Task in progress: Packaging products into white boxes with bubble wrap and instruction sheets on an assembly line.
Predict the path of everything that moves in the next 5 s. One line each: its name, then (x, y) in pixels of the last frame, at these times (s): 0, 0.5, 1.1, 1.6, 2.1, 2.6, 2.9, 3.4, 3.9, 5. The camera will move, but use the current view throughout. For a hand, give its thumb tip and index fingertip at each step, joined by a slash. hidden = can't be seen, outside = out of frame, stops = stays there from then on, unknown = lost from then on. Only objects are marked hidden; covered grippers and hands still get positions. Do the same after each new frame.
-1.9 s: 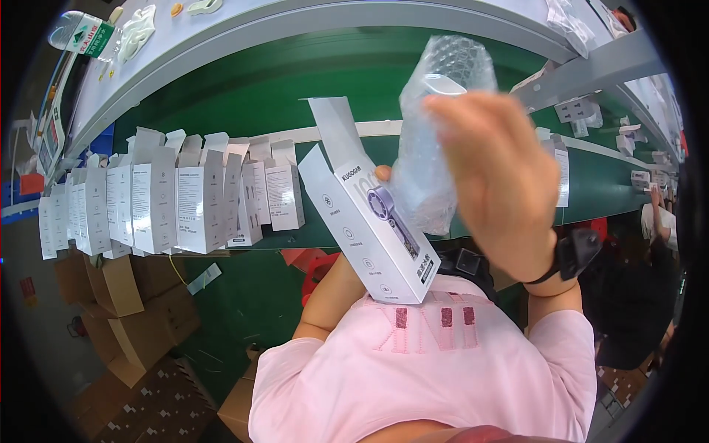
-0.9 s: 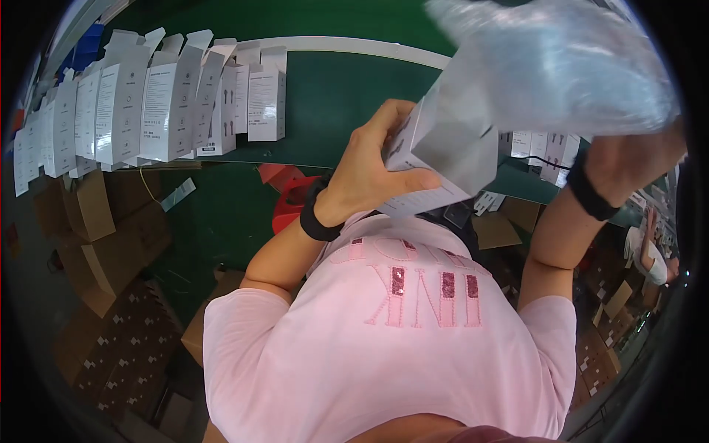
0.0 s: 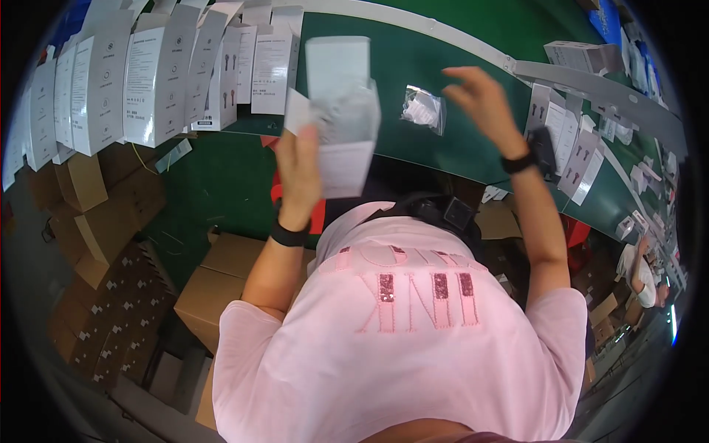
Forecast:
white product box: (338, 138) (428, 151) (461, 205) (483, 218) (505, 229) (527, 232) (588, 222) (625, 191) stops
bubble-wrapped handheld fan: (341, 114) (453, 117) hidden hidden hidden hidden hidden hidden hidden hidden
small clear accessory bag: (423, 109) (546, 140) hidden hidden hidden hidden hidden hidden hidden hidden
white product box: hidden hidden (596, 63) (596, 63) (596, 63) (596, 63) (596, 63) (554, 51) (478, 83) (525, 152)
bubble-wrapped handheld fan: hidden hidden hidden hidden hidden hidden (606, 111) (606, 111) (592, 102) (591, 59)
left hand: (319, 126)/(329, 113) (423, 107)/(438, 106) (468, 213)/(474, 121) (491, 231)/(509, 173) (520, 235)/(536, 177) (546, 227)/(554, 193) (527, 60)/outside (501, 52)/(503, 6) (465, 92)/(433, 61) (528, 161)/(532, 121)
right hand: (444, 99)/(438, 78) (544, 107)/(545, 72) (503, 228)/(494, 207) (544, 211)/(538, 172) (553, 237)/(548, 212) (545, 242)/(564, 201) (609, 245)/(623, 232) (616, 177)/(630, 184) (589, 77)/(595, 76) (578, 64)/(585, 64)

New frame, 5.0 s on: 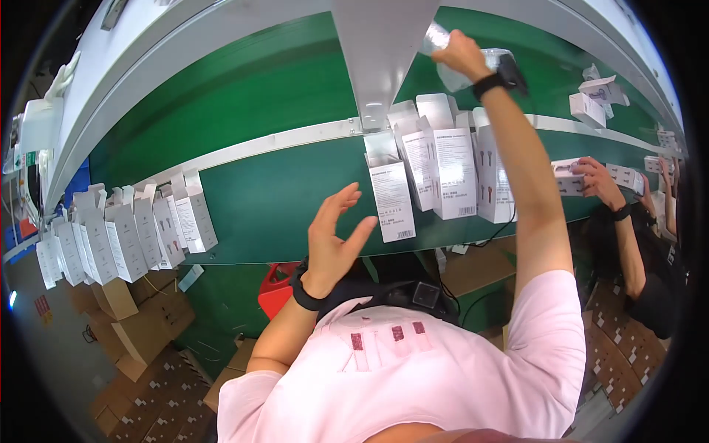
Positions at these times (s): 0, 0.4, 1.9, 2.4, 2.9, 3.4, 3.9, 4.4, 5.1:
white product box: (391, 199) (391, 199) (391, 199) (391, 199) (391, 199) (391, 199) (391, 199) (391, 199) (362, 219)
bubble-wrapped handheld fan: (435, 40) (520, 232) (305, 176) (292, 184) stops
bubble-wrapped handheld fan: (471, 72) (471, 72) (431, 64) (504, 141) (456, 248) (427, 245) (404, 240) (408, 281) (470, 278)
left hand: (376, 221)/(355, 180) (449, 214)/(465, 166) (303, 197)/(286, 188) (477, 190)/(481, 116) (415, 305)/(469, 250) (406, 293)/(423, 247) (389, 298)/(389, 260) (388, 281)/(395, 258) (354, 193)/(384, 206)
right hand: (440, 58)/(455, 48) (571, 193)/(542, 151) (454, 72)/(444, 47) (530, 167)/(534, 100) (492, 318)/(512, 308) (424, 326)/(395, 327) (405, 308)/(387, 320) (429, 264)/(416, 232) (497, 232)/(485, 212)

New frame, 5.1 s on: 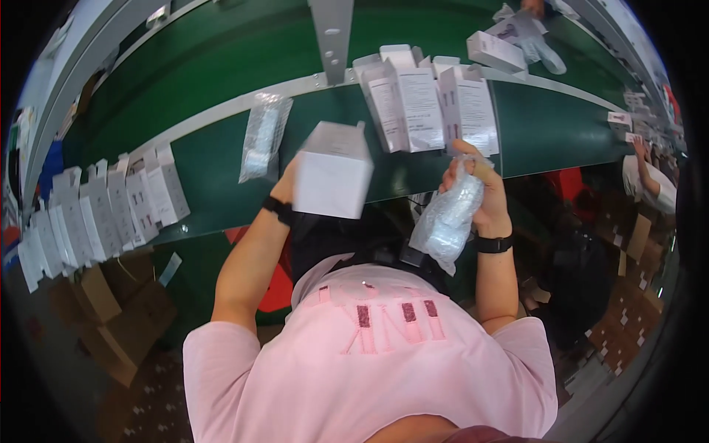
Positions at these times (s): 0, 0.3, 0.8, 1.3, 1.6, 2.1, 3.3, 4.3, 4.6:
white product box: (333, 172) (330, 166) (337, 209) (277, 272) (301, 304) (359, 270) (299, 267) (401, 233) (414, 229)
bubble-wrapped handheld fan: (449, 216) (447, 221) (542, 127) (306, 189) (249, 296) (320, 284) hidden hidden hidden
left hand: (324, 144)/(356, 156) (343, 159)/(383, 180) (351, 132)/(375, 129) (257, 192)/(293, 206) (275, 231)/(316, 216) (290, 253)/(321, 208) (230, 191)/(287, 183) (393, 234)/(389, 166) (429, 225)/(428, 165)
right hand: (471, 165)/(456, 148) (475, 161)/(464, 156) (654, 150)/(633, 106) (384, 111)/(381, 77) (223, 251)/(246, 211) (336, 320)/(321, 281) (260, 270)/(252, 264) (434, 207)/(417, 185) (447, 226)/(442, 186)

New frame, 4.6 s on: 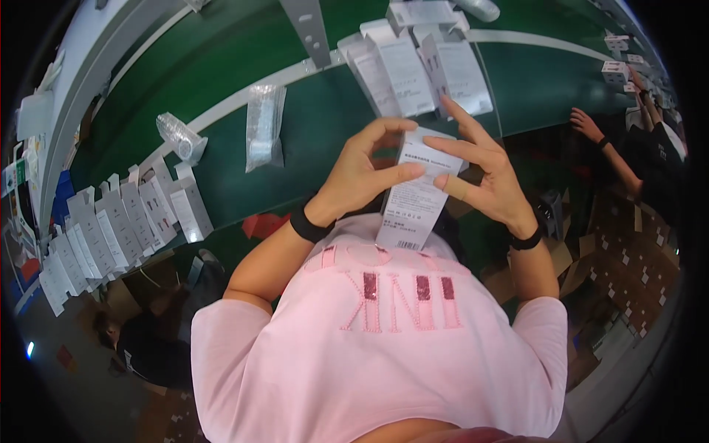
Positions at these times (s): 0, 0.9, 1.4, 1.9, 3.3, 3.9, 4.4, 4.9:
white product box: (419, 190) (516, 85) (516, 85) (516, 85) hidden hidden hidden hidden
white product box: hidden outside (337, 120) (311, 117) (311, 117) (311, 117) (311, 117) (319, 138)
white product box: (421, 16) (405, 17) outside (365, 142) (295, 110) stops
bubble-wrapped handheld fan: (479, 8) (479, 8) (479, 8) (479, 8) (348, 173) (325, 151) (388, 203) (419, 183)
left hand: (425, 174)/(416, 121) outside (351, 143)/(311, 110) (363, 180)/(323, 110) (307, 219)/(296, 169) (239, 218)/(207, 173) (293, 217)/(298, 182) (325, 123)/(289, 115)
right hand: (443, 173)/(432, 137) (430, 13)/(444, 17) outside (379, 130)/(372, 119) (312, 262)/(280, 169) (230, 224)/(209, 209) (282, 197)/(281, 151) (371, 121)/(360, 116)

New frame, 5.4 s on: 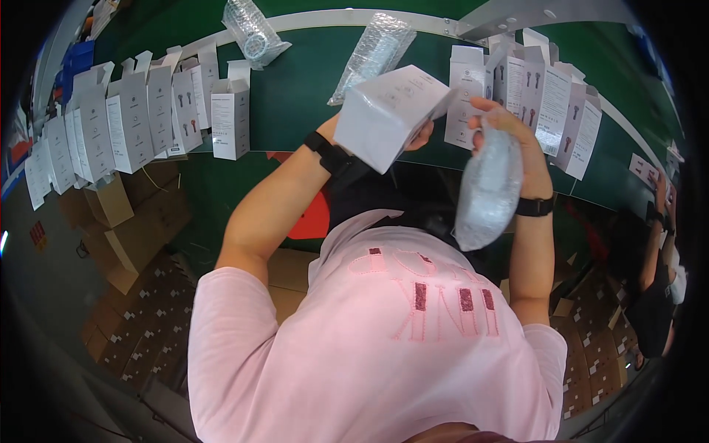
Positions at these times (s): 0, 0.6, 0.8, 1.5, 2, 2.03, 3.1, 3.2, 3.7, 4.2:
white product box: (390, 116) (397, 164) (387, 177) (341, 216) (344, 218) (342, 220) (357, 213) (350, 218) (340, 192) (259, 142)
bubble-wrapped handheld fan: (489, 188) (483, 199) (463, 204) (492, 127) (524, 135) (521, 137) (501, 155) (487, 155) (372, 129) (272, 119)
left hand: (394, 76)/(429, 95) (384, 102)/(413, 119) (397, 113)/(421, 134) (316, 177)/(344, 146) (327, 189)/(362, 119) (324, 183)/(359, 117) (334, 173)/(378, 126) (331, 168)/(377, 122) (304, 135)/(347, 126) (211, 128)/(238, 103)
right hand: (490, 118)/(468, 104) (473, 134)/(458, 111) (433, 151)/(422, 124) unknown

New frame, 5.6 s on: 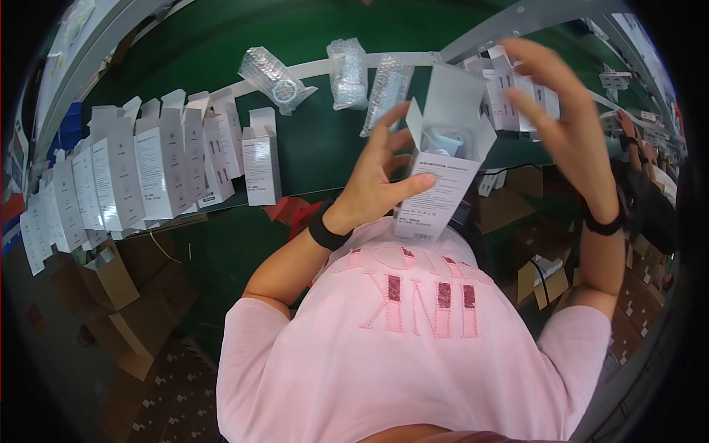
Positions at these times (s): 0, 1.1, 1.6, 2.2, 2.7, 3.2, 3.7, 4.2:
white product box: (441, 177) (508, 212) (532, 204) (547, 188) (573, 128) (589, 121) stops
white product box: (463, 98) (463, 98) (463, 98) (463, 98) (470, 111) (505, 147) (439, 158) (460, 147)
left hand: (435, 184)/(411, 110) (523, 208)/(523, 158) (549, 200)/(549, 155) (546, 161)/(521, 111) (487, 139)/(461, 104) (494, 188)/(482, 123) (439, 118)/(460, 128) (458, 133)/(420, 118)
right hand: (507, 129)/(506, 78) (548, 188)/(540, 168) (569, 183)/(562, 169) (579, 178)/(577, 151) (582, 125)/(593, 125) (543, 194)/(540, 165) (469, 118)/(465, 113) (410, 63)/(406, 46)

